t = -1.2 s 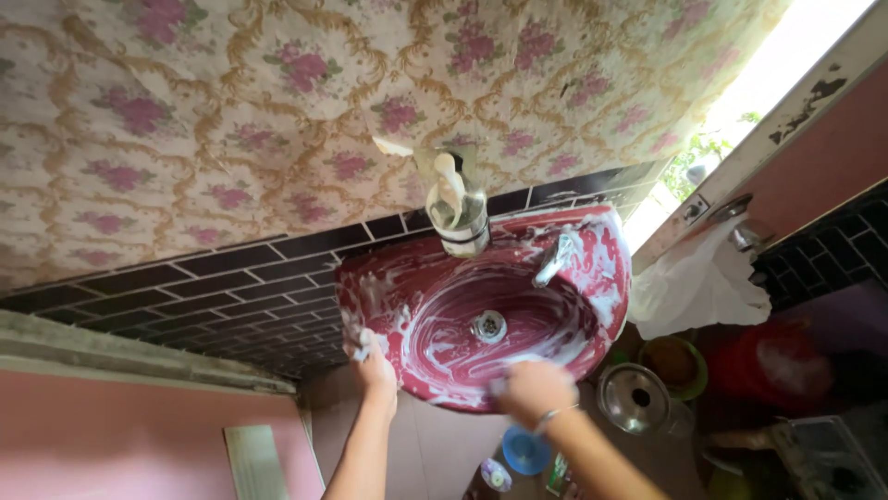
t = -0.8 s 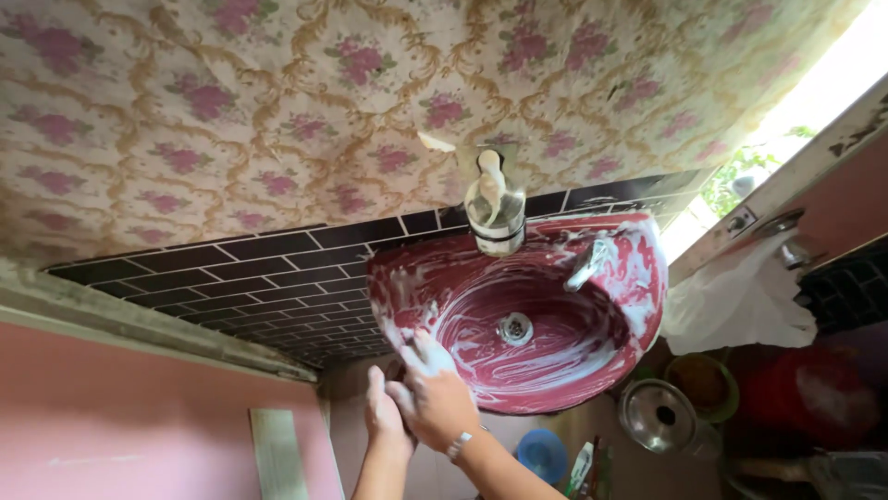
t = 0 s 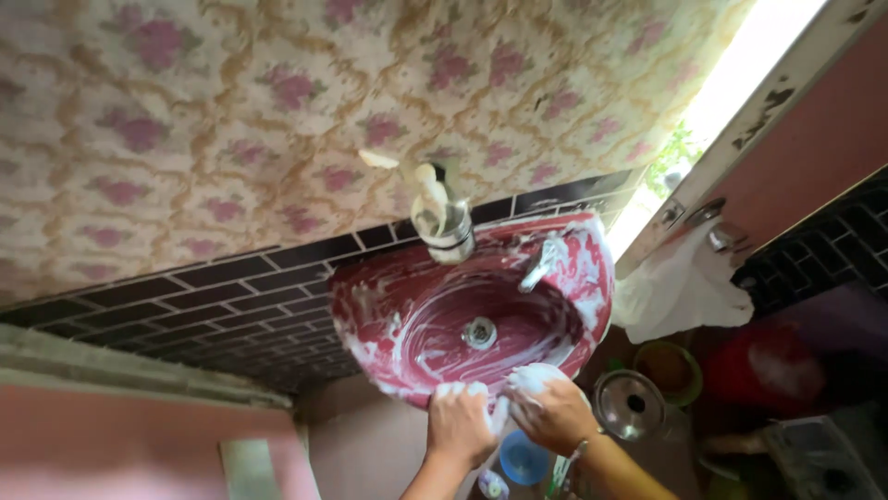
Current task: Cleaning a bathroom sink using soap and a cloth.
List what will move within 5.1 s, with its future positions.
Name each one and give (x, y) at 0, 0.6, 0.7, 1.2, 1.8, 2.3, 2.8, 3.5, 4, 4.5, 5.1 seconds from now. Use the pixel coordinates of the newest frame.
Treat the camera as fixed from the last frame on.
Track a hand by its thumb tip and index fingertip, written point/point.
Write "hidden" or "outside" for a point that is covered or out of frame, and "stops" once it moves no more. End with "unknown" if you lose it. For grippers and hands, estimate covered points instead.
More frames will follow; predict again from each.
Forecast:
soapy white cloth: (530, 381) (573, 349) (591, 315) (592, 305) (605, 278) (603, 278) (607, 280) (608, 232) (600, 281) (593, 260) (600, 241)
left hand: (505, 400)/(484, 401) (538, 388)/(534, 390) (544, 388)/(542, 386) (570, 369)/(566, 376) (575, 366)/(570, 367) (587, 357)/(573, 363) (579, 357)/(573, 357) (586, 365)/(574, 356) (590, 360)/(576, 361) (596, 356)/(577, 359) (590, 365)/(576, 360)
right hand: (518, 398)/(514, 383) (555, 376)/(549, 352) (583, 339)/(579, 315) (586, 308)/(576, 290) (603, 298)/(592, 283) (598, 293)/(583, 278) (599, 297)/(585, 271) (606, 245)/(594, 227) (594, 302)/(584, 291) (582, 283)/(579, 274) (594, 258)/(586, 253)

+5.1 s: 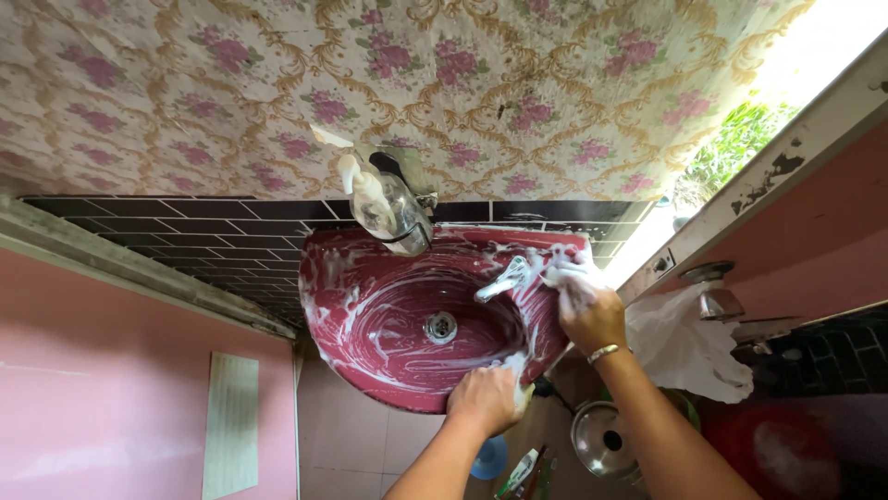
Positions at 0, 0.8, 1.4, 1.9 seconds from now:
soapy white cloth: (570, 274) (557, 278) (557, 256) (572, 256)
right hand: (557, 291)/(551, 282) (539, 302)/(544, 294) (538, 282)/(537, 260) (556, 275)/(555, 266)

